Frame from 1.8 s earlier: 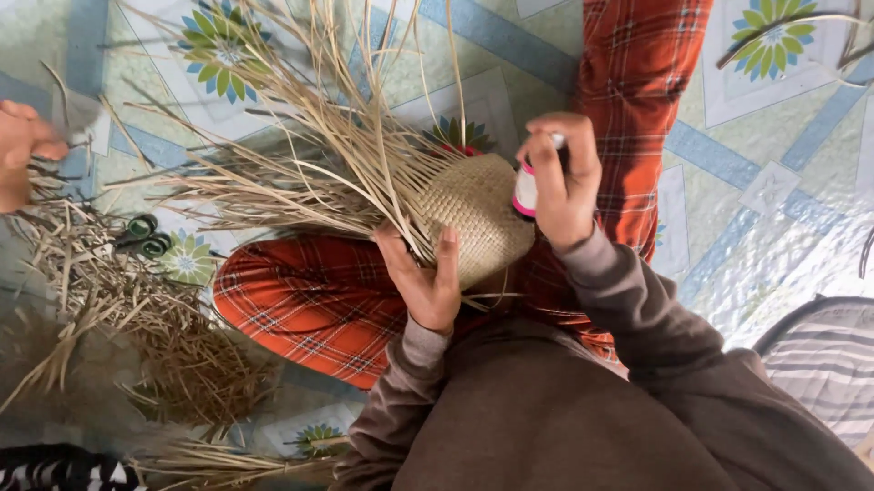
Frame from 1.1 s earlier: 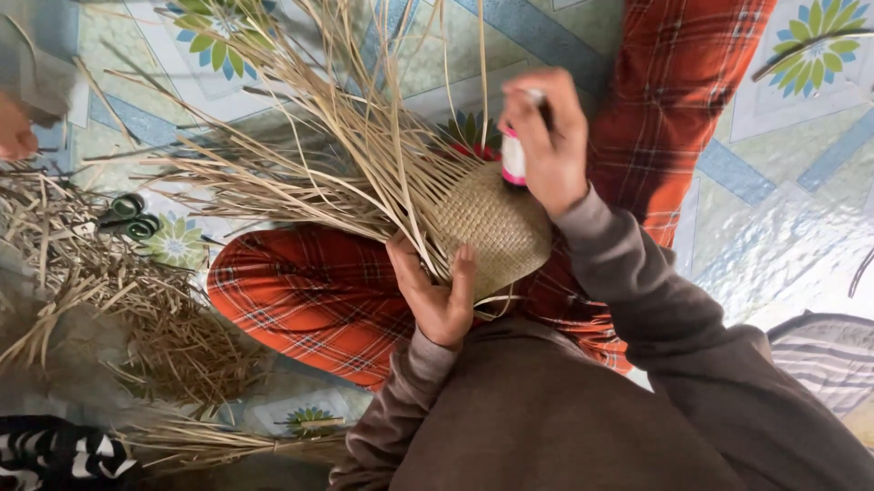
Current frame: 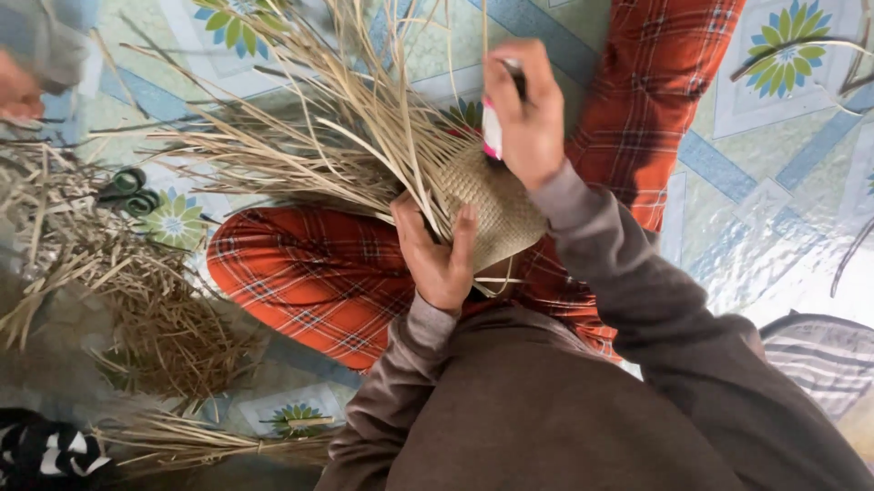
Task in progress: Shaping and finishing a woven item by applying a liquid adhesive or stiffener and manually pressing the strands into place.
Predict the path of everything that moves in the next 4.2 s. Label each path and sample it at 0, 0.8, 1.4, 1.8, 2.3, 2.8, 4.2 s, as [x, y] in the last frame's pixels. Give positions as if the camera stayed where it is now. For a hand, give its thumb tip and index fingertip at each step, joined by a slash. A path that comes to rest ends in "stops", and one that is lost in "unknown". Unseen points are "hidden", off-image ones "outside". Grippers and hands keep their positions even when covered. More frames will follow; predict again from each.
small dark bottle with pink and white label: [498, 120] [523, 184] [525, 229] [470, 142] [460, 114] [547, 30] [540, 19]
partly woven straw basket with loose strands: [478, 202] [469, 208] [476, 206] [477, 222] [481, 215] [496, 188] [484, 177]
left hand: [470, 210]/[439, 194] [462, 207]/[430, 193] [414, 225]/[439, 214] [427, 218]/[438, 202] [456, 216]/[445, 197] [457, 213]/[442, 195] [451, 200]/[442, 195]
right hand: [488, 73]/[491, 61] [539, 137]/[533, 127] [542, 192]/[537, 190] [462, 106]/[461, 79] [429, 100]/[439, 68] [531, 51]/[555, 5] [434, 149]/[437, 150]

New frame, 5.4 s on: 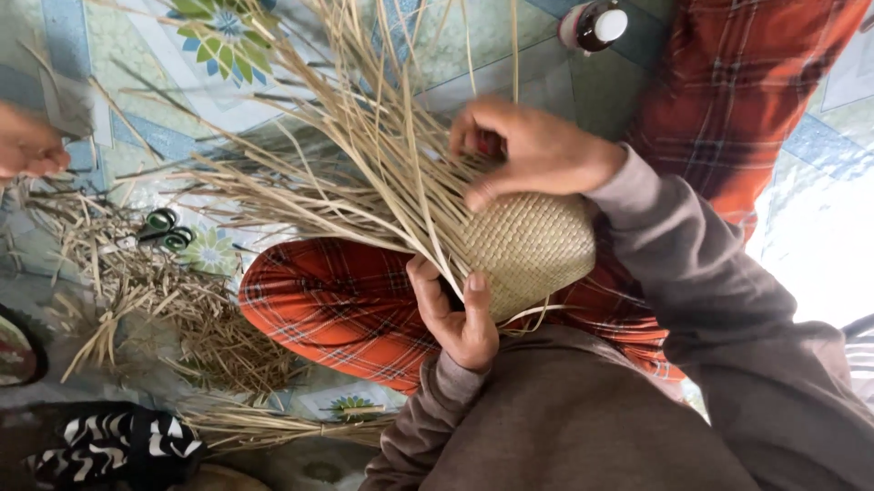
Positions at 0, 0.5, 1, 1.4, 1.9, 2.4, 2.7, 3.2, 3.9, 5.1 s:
small dark bottle with pink and white label: [591, 27] [591, 27] [637, 152] [548, 103] [523, 135] [501, 140] [561, 237] [557, 263] [467, 175] [504, 286]
partly woven straw basket with loose strands: [516, 245] [522, 240] [522, 249] [525, 247] [521, 256] [513, 269] [505, 268] [505, 265] [503, 279] [471, 290]
left hand: [479, 280]/[457, 254] [476, 287]/[453, 258] [483, 288]/[451, 261] [486, 288]/[459, 261] [487, 280]/[460, 257] [487, 282]/[457, 258] [484, 283]/[462, 270] [480, 285]/[465, 282] [484, 282]/[456, 257] [421, 331]/[447, 269]
right hand: [470, 209]/[457, 156] [568, 86]/outside [634, 144]/[671, 71] [524, 86]/[528, 62] [490, 101]/[503, 81] [471, 108]/[479, 92] [546, 188]/[553, 189] [542, 217]/[551, 218] [433, 141]/[438, 125] [495, 234]/[499, 238]

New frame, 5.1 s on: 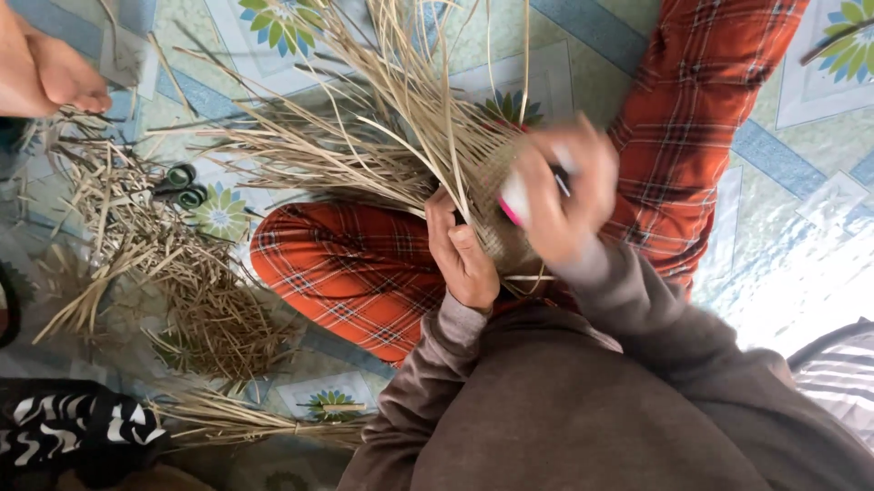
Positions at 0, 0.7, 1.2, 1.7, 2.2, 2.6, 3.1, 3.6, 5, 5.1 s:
small dark bottle with pink and white label: [530, 188] [590, 185] [584, 194] [593, 190] [595, 191] [573, 218] [508, 203] [478, 201] [567, 88] [537, 89]
partly woven straw basket with loose strands: [497, 205] [512, 202] [515, 213] [525, 208] [523, 204] [511, 204] [496, 208] [493, 222] [522, 189] [527, 186]
left hand: [453, 230]/[473, 195] [467, 205]/[468, 187] [457, 210]/[471, 203] [455, 228]/[463, 178] [459, 237]/[464, 172] [454, 200]/[473, 189] [469, 205]/[470, 181] [468, 206]/[462, 173] [495, 233]/[449, 208] [497, 230]/[458, 200]
right hand: [526, 142]/[530, 143] [622, 137]/[639, 122] [616, 154]/[624, 136] [628, 150]/[635, 129] [623, 156]/[633, 134] [607, 193]/[614, 180] [511, 164]/[516, 158] [476, 162]/[480, 158] [550, 59]/[559, 42] [520, 67]/[525, 60]

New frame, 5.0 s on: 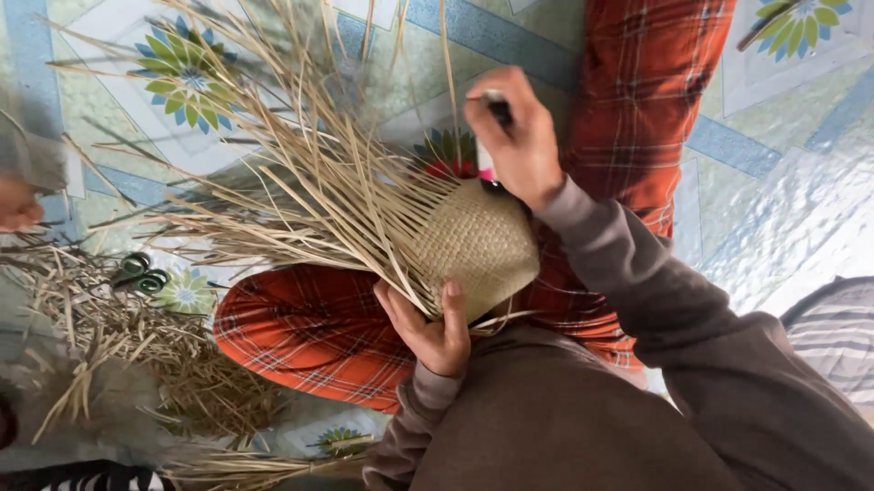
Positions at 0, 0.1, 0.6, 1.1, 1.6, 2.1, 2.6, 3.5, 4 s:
small dark bottle with pink and white label: [492, 140] [467, 132] [449, 131] [443, 143] [436, 157] [428, 162] [417, 174] [484, 282] [482, 316]
partly woven straw basket with loose strands: [467, 245] [470, 245] [467, 238] [467, 248] [464, 256] [464, 260] [457, 263] [452, 251] [453, 253]
left hand: [451, 289]/[394, 286] [451, 289]/[398, 282] [450, 284]/[395, 268] [459, 281]/[424, 268] [453, 280]/[426, 275] [456, 284]/[394, 279] [454, 281]/[434, 281] [444, 302]/[428, 272] [421, 314]/[393, 267]
right hand: [469, 112]/[472, 98] [444, 114]/[448, 105] [425, 115]/[428, 105] [409, 118]/[412, 109] [409, 136]/[409, 126] [397, 142]/[400, 126] [385, 147]/[384, 136] [471, 259]/[471, 244] [470, 300]/[474, 298]

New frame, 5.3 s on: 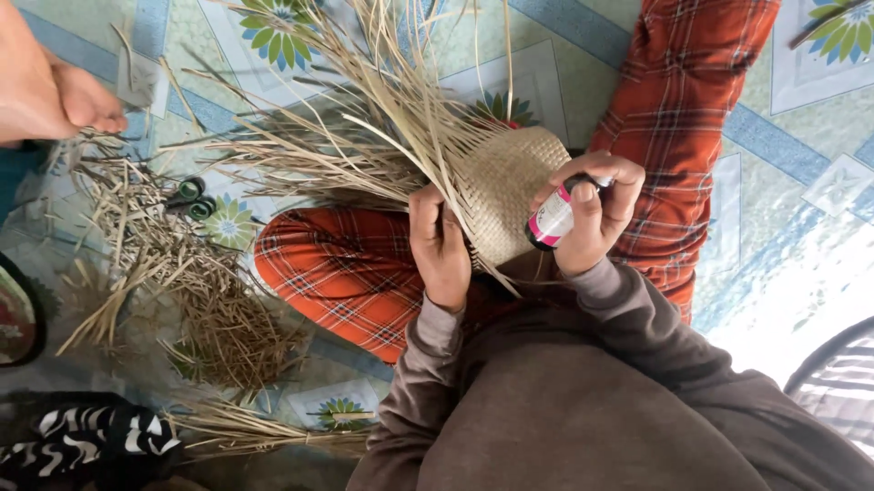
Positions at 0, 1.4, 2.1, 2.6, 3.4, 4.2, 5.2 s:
small dark bottle with pink and white label: [561, 211] [539, 246] [507, 248] [488, 249] [480, 166] [537, 234] [523, 182]
partly woven straw basket with loose strands: [503, 191] [501, 195] [488, 186] [491, 182] [473, 200] [501, 189] [486, 188]
left hand: [444, 204]/[461, 192] [440, 192]/[457, 213] [427, 194]/[445, 181] [443, 194]/[450, 180] [415, 214]/[451, 186] [426, 200]/[449, 180] [422, 213]/[449, 180]
right hand: [587, 181]/[593, 170] [541, 222]/[544, 230] [492, 240]/[499, 250] [470, 252]/[477, 260] [477, 121]/[485, 116] [548, 211]/[557, 218] [534, 146]/[544, 141]

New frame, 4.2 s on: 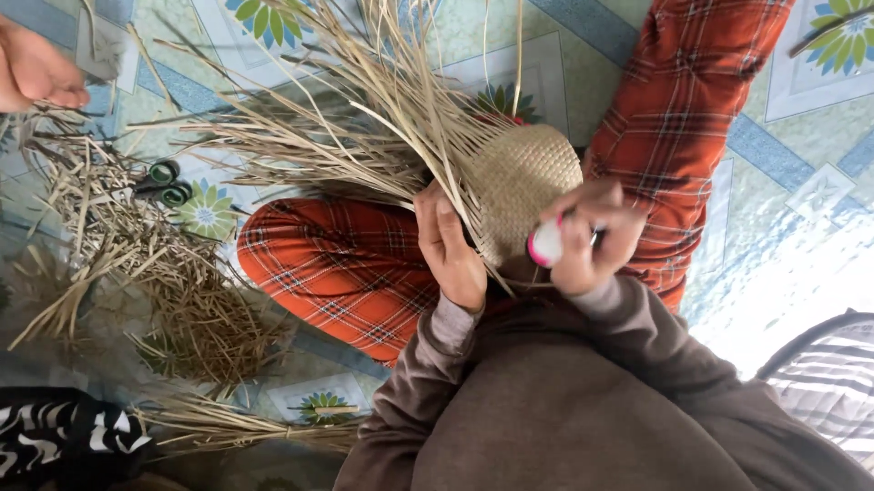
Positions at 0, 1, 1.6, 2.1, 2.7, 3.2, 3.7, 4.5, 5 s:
small dark bottle with pink and white label: [554, 241] [544, 188] [520, 132] [508, 134] [554, 131] [518, 111] [497, 107] [543, 106] [586, 100]
partly woven straw basket with loose strands: [516, 194] [501, 191] [498, 188] [498, 191] [505, 177] [506, 181] [504, 188] [512, 180] [518, 169]
left hand: [439, 202]/[463, 182] [434, 216]/[462, 182] [481, 197]/[474, 191] [478, 195]/[474, 193] [486, 193]/[473, 189] [489, 194]/[471, 193] [491, 197]/[467, 192] [477, 208]/[455, 185] [478, 205]/[460, 181]
right hand: [568, 219]/[575, 226] [557, 152]/[568, 147] [515, 85]/[515, 77] [500, 91]/[500, 83] [550, 84]/[552, 74] [499, 73]/[504, 60] [470, 73]/[474, 58] [517, 78]/[528, 63] [574, 62]/[583, 46]

